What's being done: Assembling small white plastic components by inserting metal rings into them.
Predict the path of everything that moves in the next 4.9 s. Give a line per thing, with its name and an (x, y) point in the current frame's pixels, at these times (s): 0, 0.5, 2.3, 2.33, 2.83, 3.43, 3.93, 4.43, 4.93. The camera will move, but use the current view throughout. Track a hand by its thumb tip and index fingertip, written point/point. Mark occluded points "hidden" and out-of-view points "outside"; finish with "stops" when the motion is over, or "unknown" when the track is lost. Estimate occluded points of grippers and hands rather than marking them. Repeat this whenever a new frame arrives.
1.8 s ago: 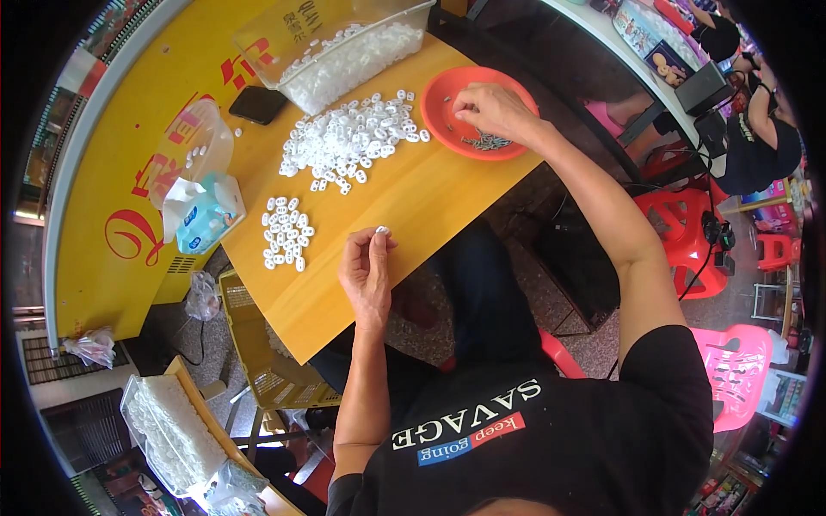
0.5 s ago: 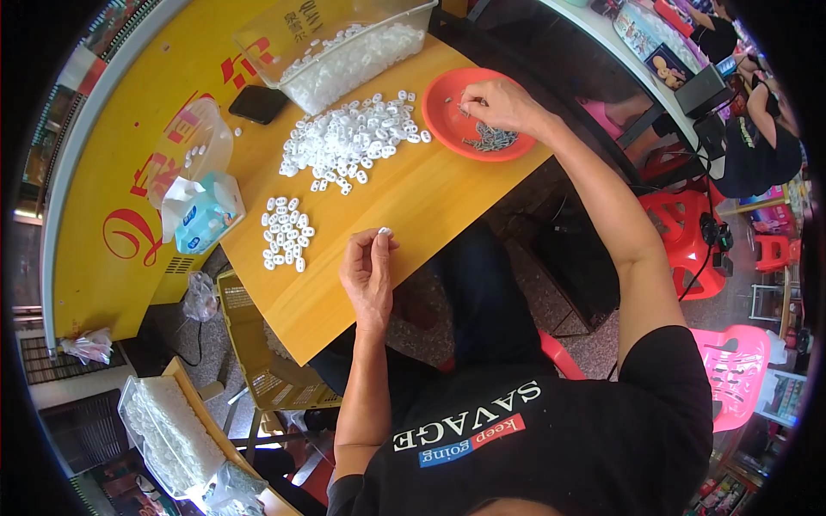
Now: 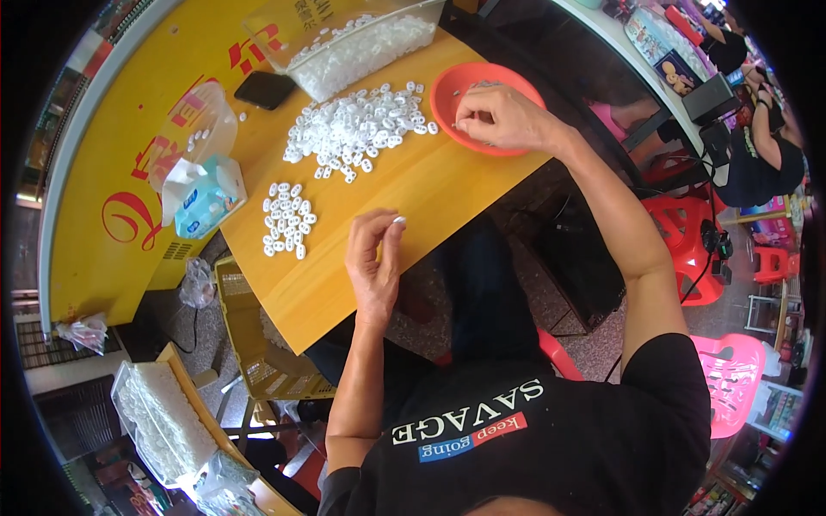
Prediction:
white oval plastic piece: (399, 221) (427, 211) (393, 233) (393, 231) (399, 238) (396, 235) (389, 226) (378, 228) (368, 225)
white oval plastic piece: hidden hidden hidden hidden hidden hidden hidden (371, 158) (386, 172)
small metal ring clip: (453, 125) hidden hidden hidden (404, 238) (401, 234) (393, 221) (385, 225) (375, 221)
left hand: (398, 225)/(397, 221) (422, 221)/(420, 214) (393, 238)/(400, 236) (393, 237)/(400, 236) (400, 243)/(403, 243) (396, 239)/(400, 238) (389, 229)/(394, 231) (375, 234)/(380, 229) (367, 231)/(373, 226)
right hand: (470, 122)/(475, 121) (439, 197)/(443, 192) (407, 227)/(406, 228) (407, 226)/(405, 228) (412, 237)/(418, 232) (408, 231)/(415, 226) (397, 218)/(402, 222) (372, 157)/(380, 152) (390, 173)/(389, 165)

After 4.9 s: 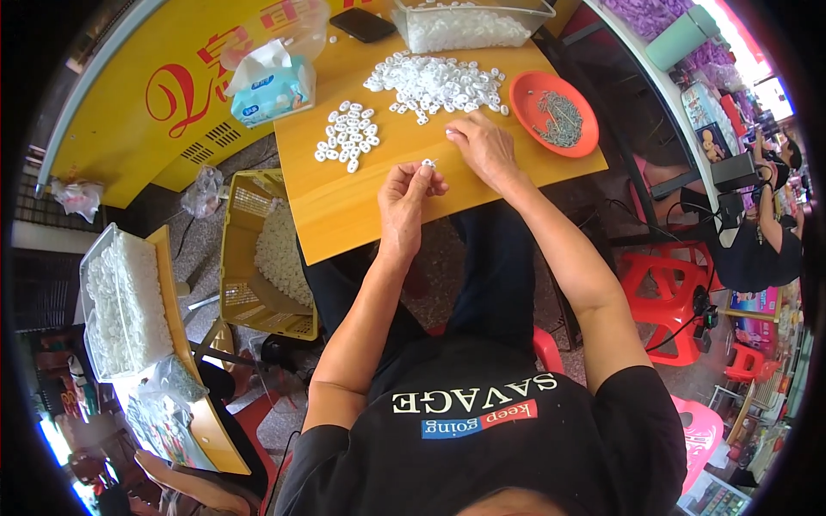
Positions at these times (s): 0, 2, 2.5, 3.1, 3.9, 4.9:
white oval plastic piece: (427, 164) (447, 155) (444, 154) (443, 155) (440, 156) (405, 172)
white oval plastic piece: (450, 132) (463, 140) (460, 142) (449, 146) (447, 148) (409, 168)
small metal ring clip: (435, 163) (454, 152) (452, 150) hidden hidden hidden
left hand: (426, 167)/(430, 167) (446, 160)/(448, 160) (445, 158)/(447, 161) (443, 158)/(448, 161) (440, 158)/(441, 163) (404, 173)/(425, 167)
right hand: (454, 134)/(454, 127) (473, 142)/(474, 140) (468, 145)/(469, 141) (461, 150)/(459, 146) (457, 150)/(453, 146) (427, 177)/(424, 141)

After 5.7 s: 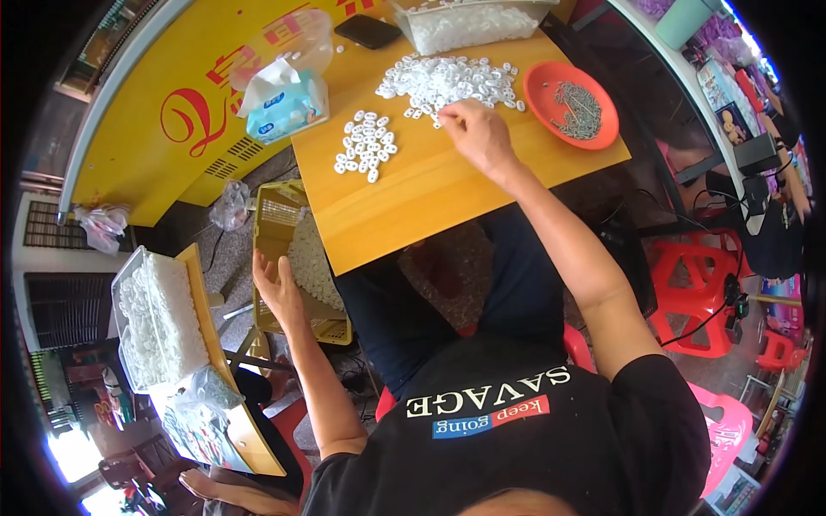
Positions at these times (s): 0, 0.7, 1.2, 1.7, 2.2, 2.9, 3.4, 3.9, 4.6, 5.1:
white oval plastic piece: (438, 123) (450, 135) (459, 145) (465, 149) (478, 159) (480, 165) (480, 161) (486, 161) (481, 175) (470, 183)
small metal ring clip: hidden hidden hidden hidden hidden hidden hidden (494, 163) (486, 170) (466, 171)
left hand: (282, 255)/(259, 248) (406, 198)/(407, 183) (452, 159)/(452, 146) (461, 154)/(463, 148) (472, 160)/(475, 158) (475, 166)/(477, 163) (479, 162)/(479, 160) (483, 165)/(484, 166) (481, 179)/(480, 181) (471, 185)/(472, 188)
right hand: (442, 121)/(444, 117) (442, 130)/(449, 131) (467, 134)/(463, 139) (476, 149)/(477, 143) (513, 137)/(517, 134) (550, 116)/(556, 115) (549, 97)/(539, 89) (499, 153)/(492, 153) (489, 170)/(488, 174) (477, 179)/(480, 185)

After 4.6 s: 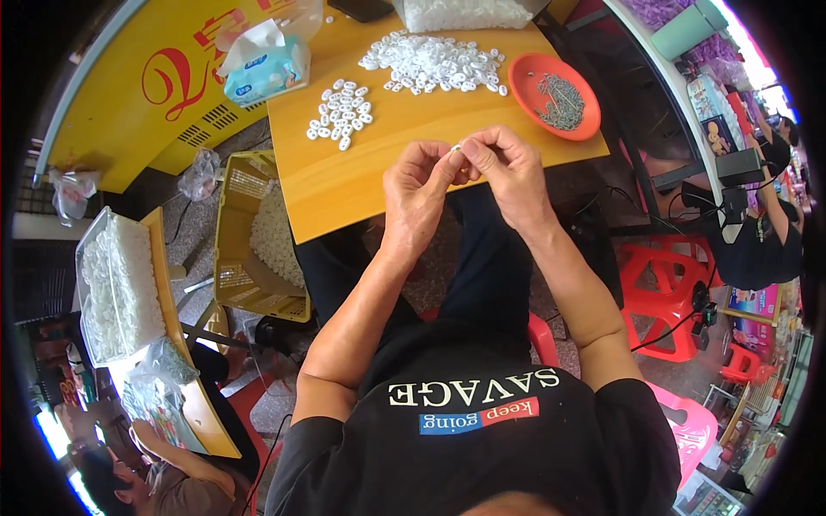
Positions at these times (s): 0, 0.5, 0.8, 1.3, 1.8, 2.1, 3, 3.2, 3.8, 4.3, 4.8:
white oval plastic piece: (457, 148) (444, 158) (424, 148) (420, 148) (430, 135) (436, 137) (440, 138) (440, 137) (437, 148) (388, 164) (262, 188)
white oval plastic piece: hidden hidden hidden (470, 92) (456, 123) (455, 133) (450, 132) (448, 132) (441, 142) (389, 159) (262, 185)
small metal ring clip: (462, 144) (441, 146) (431, 146) (427, 145) (437, 131) (444, 135) hidden hidden hidden hidden hidden
left hand: (456, 152)/(454, 155) (445, 160)/(446, 164) (425, 151)/(426, 155) (417, 151)/(419, 152) (429, 140)/(430, 142) (435, 141)/(436, 143) (442, 141)/(439, 144) (441, 139)/(439, 145) (437, 154)/(433, 153) (393, 163)/(408, 149) (272, 185)/(265, 174)
right hand: (465, 144)/(463, 149) (451, 155)/(454, 162) (456, 119)/(453, 120) (468, 96)/(471, 84) (467, 124)/(452, 111) (466, 132)/(449, 119) (460, 131)/(451, 119) (457, 130)/(449, 123) (453, 143)/(443, 134) (407, 159)/(405, 130) (421, 101)/(418, 97)

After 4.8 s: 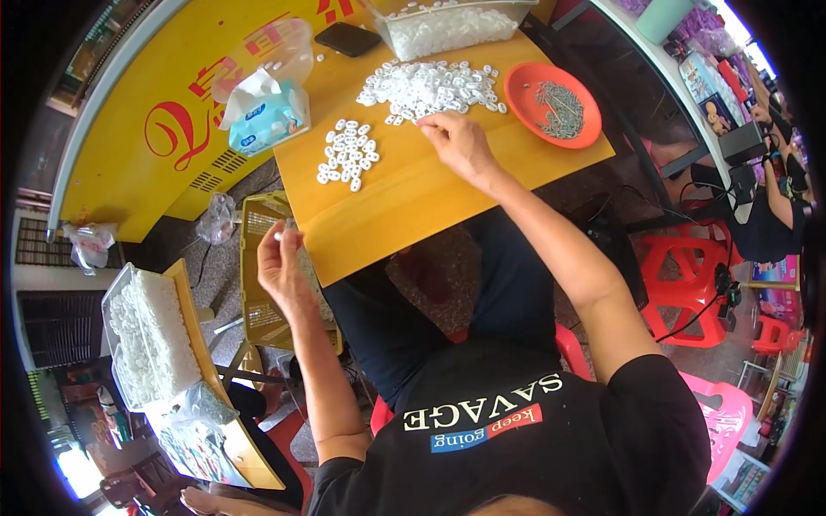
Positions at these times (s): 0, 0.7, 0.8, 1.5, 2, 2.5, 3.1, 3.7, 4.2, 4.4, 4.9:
white oval plastic piece: hidden hidden hidden hidden (456, 169) (450, 165) (452, 174) (452, 176) (453, 168) (445, 172) (444, 181)
left hand: (288, 234)/(280, 223) (356, 221)/(331, 196) (395, 196)/(378, 171) (438, 180)/(436, 170) (456, 180)/(452, 165) (445, 171)/(445, 170) (449, 174)/(448, 180) (449, 179)/(450, 185) (449, 169)/(453, 173) (443, 176)/(446, 177) (444, 187)/(443, 184)
right hand: (420, 132)/(417, 128) (421, 139)/(426, 138) (426, 138)/(428, 135) (452, 172)/(446, 172) (467, 160)/(458, 170) (465, 166)/(462, 162) (529, 103)/(530, 100) (522, 101)/(528, 101) (500, 130)/(483, 119) (476, 157)/(463, 152) (463, 173)/(454, 167)

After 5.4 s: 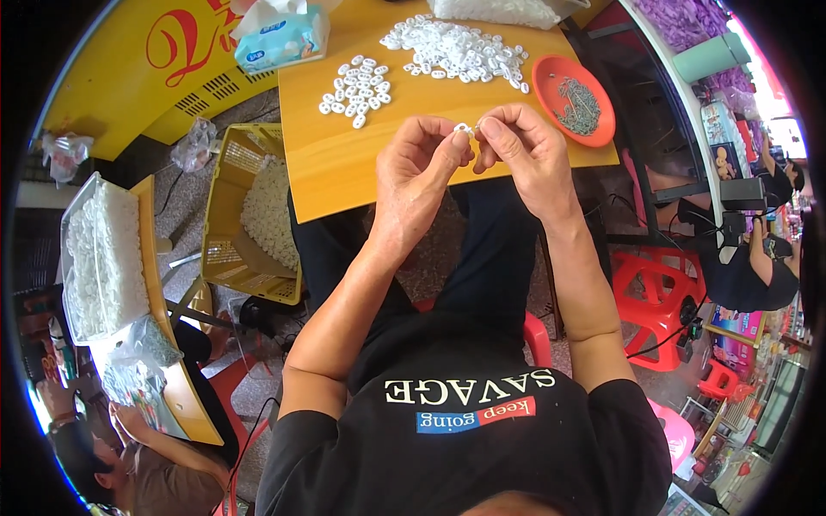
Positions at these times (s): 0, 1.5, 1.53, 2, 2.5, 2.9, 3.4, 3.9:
white oval plastic piece: (462, 129) (466, 144) (465, 146) (456, 149) (428, 142) (432, 142) (425, 133) (453, 129)
white oval plastic piece: hidden hidden hidden hidden (437, 75) (448, 101) (459, 108) (471, 118)
small metal ring clip: (474, 130) hidden hidden hidden (437, 141) (441, 139) (432, 130) (461, 127)
left hand: (463, 136)/(460, 134) (467, 147)/(464, 150) (465, 149)/(462, 152) (457, 153)/(454, 156) (428, 145)/(429, 147) (432, 146)/(432, 145) (424, 135)/(425, 139) (454, 132)/(452, 136)
right hand: (491, 124)/(484, 126) (480, 143)/(479, 144) (478, 145)/(477, 147) (467, 145)/(471, 150) (444, 74)/(446, 70) (451, 104)/(454, 99) (465, 111)/(457, 104) (482, 123)/(468, 110)

